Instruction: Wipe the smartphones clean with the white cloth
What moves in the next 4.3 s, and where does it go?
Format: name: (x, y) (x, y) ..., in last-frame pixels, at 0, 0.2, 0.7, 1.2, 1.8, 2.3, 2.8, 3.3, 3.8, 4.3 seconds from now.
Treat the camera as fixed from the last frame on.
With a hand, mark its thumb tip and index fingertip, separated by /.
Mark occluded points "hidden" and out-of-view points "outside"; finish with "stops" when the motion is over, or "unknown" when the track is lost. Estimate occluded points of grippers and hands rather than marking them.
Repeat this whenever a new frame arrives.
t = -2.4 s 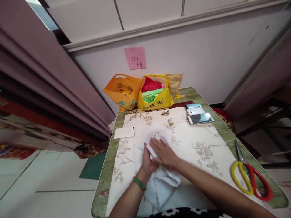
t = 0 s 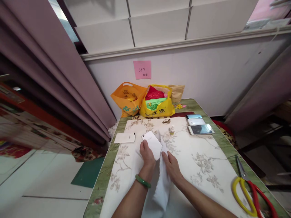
white smartphone: (153, 145) (155, 144) (154, 161) (155, 166) (158, 145) (158, 146) (160, 149) (156, 145) (152, 169) (157, 148)
white cloth: (161, 182) (159, 179) (156, 183) (156, 184) (157, 186) (158, 186) (158, 181) (159, 179) (155, 186) (157, 182)
left hand: (147, 140)/(149, 143) (151, 145)/(151, 144) (154, 162)/(156, 160) (159, 158)/(157, 163) (155, 143)/(157, 148) (156, 145)/(157, 151) (160, 149)/(157, 157) (155, 149)/(157, 151) (158, 154)/(154, 158) (153, 139)/(152, 146)
right hand: (163, 153)/(163, 159) (168, 146)/(165, 150) (165, 145)/(166, 151) (165, 147)/(164, 153) (162, 155)/(159, 157) (163, 152)/(161, 156) (167, 145)/(164, 151) (168, 145)/(163, 146) (162, 152)/(160, 155) (163, 148)/(158, 149)

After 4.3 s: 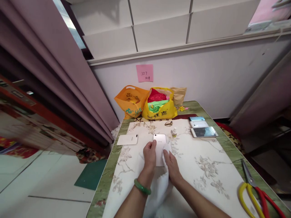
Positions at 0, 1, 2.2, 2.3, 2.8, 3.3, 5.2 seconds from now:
white smartphone: (160, 150) (160, 155) (156, 162) (154, 168) (161, 161) (156, 148) (160, 197)
white cloth: (159, 185) (160, 185) (154, 183) (155, 186) (158, 185) (158, 183) (177, 180)
left hand: (155, 141)/(155, 148) (158, 147)/(156, 152) (152, 151)/(153, 154) (158, 152)/(156, 157) (162, 146)/(163, 150) (155, 140)/(156, 143) (163, 177)/(165, 182)
right hand: (165, 150)/(160, 151) (165, 149)/(162, 153) (167, 148)/(164, 149) (165, 149)/(163, 151) (169, 149)/(164, 150) (163, 155)/(159, 155) (206, 180)/(204, 176)

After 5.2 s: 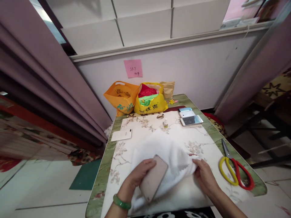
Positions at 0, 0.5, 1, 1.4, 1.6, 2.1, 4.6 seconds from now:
white smartphone: (154, 178) (139, 162) (146, 145) (154, 146) (157, 148) (154, 154) (159, 159)
white cloth: (169, 163) (163, 171) (163, 173) (162, 174) (162, 174) (162, 180) (167, 178)
left hand: (155, 162)/(158, 166) (138, 150)/(138, 155) (144, 135)/(144, 140) (150, 137)/(151, 141) (154, 140)/(155, 143) (150, 141)/(154, 144) (158, 144)/(165, 144)

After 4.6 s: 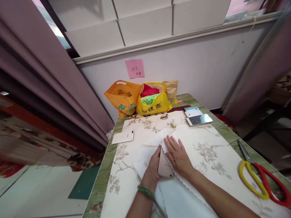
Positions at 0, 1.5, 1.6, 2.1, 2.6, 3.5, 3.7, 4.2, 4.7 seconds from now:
white smartphone: (165, 163) hidden (168, 164) (169, 160) (176, 164) (171, 158) (173, 162) (168, 148) (166, 141)
white cloth: (175, 187) (173, 186) (174, 186) (175, 187) (177, 187) (181, 187) (183, 188) (181, 184) (178, 181)
right hand: (167, 153)/(164, 140) (171, 161)/(163, 157) (174, 153)/(167, 147) (176, 152)/(169, 146) unknown

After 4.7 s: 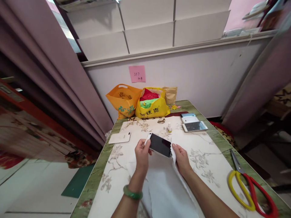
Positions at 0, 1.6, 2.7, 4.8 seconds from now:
white smartphone: (159, 145) (166, 165) (157, 144) (148, 157)
white cloth: (165, 183) (172, 186) (172, 188) (164, 177)
left hand: (151, 141)/(149, 145) (170, 154)/(168, 160) (151, 139)/(153, 142) (147, 147)/(146, 148)
right hand: (172, 145)/(171, 149) (176, 142)/(172, 139) (167, 150)/(166, 152) (182, 141)/(181, 142)

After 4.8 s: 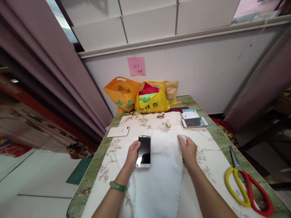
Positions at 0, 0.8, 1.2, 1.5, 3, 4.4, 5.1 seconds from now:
white smartphone: (144, 151) (158, 154) (156, 152) (155, 153) (159, 149) stops
white cloth: (160, 171) (160, 179) (159, 176) (156, 176) (157, 168) stops
left hand: (143, 141)/(143, 142) (157, 144)/(158, 146) (152, 140)/(155, 142) (154, 140)/(156, 143) (156, 142)/(161, 145) (144, 149)/(151, 145) (161, 138)/(161, 144)
right hand: (179, 136)/(179, 137) (163, 144)/(167, 148) (160, 146)/(162, 151) (161, 145)/(162, 150) (172, 137)/(170, 141) (174, 136)/(171, 139) (170, 137)/(170, 142)

